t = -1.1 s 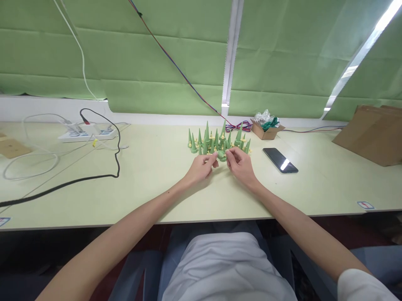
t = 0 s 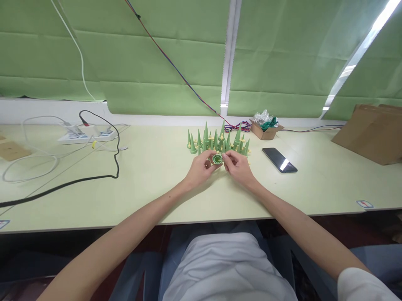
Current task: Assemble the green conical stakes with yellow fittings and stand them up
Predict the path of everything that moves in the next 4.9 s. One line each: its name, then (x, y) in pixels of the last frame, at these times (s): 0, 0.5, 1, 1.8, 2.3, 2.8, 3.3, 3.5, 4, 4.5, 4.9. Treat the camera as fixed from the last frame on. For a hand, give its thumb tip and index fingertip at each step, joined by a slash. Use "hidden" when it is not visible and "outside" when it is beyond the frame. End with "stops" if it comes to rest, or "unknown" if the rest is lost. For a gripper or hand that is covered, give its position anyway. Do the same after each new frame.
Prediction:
left hand: (221, 163)/(217, 158) (218, 152)/(217, 167) (222, 163)/(219, 165) (219, 159)/(216, 155) (219, 155)/(219, 171) (223, 164)/(217, 172) (223, 166)/(216, 164) (222, 166)/(217, 162) (220, 163)/(216, 166) (223, 158)/(220, 165) (222, 162)/(217, 166)

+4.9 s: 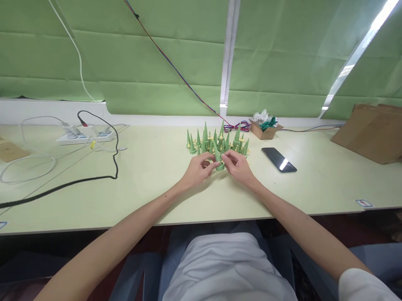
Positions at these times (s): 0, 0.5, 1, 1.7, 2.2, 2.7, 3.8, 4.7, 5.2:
green conical stake: (219, 160) (219, 156) (221, 158) (220, 160) (219, 161) (220, 163) (217, 158) (212, 158) (210, 158)
right hand: (221, 156)/(225, 164) (222, 154)/(225, 162) (225, 153)/(226, 160) (224, 154)/(227, 162) (223, 153)/(225, 162) (222, 156)/(225, 162) (220, 157)/(224, 164) (222, 162)/(216, 157) (222, 166)/(212, 158)

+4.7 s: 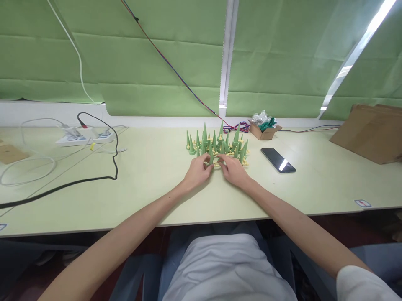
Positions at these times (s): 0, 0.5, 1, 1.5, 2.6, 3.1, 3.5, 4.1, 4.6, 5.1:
small yellow fitting: hidden hidden (216, 164) (217, 164) (217, 160) (218, 159) (220, 157) stops
left hand: (214, 164)/(212, 164) (213, 164)/(213, 164) (213, 164)/(213, 163) (213, 163)/(211, 164) (220, 167)/(217, 174) (215, 163)/(216, 170) (214, 163)/(217, 167) (214, 162)/(211, 161) (213, 163)/(208, 167) (214, 161)/(210, 167)
right hand: (222, 163)/(216, 158) (222, 167)/(211, 159) (220, 166)/(213, 162) (219, 166)/(215, 164) (219, 159)/(218, 163) (220, 157)/(218, 162) (222, 156)/(221, 160) (224, 154)/(224, 159) (224, 156)/(224, 161) (223, 158)/(222, 162)

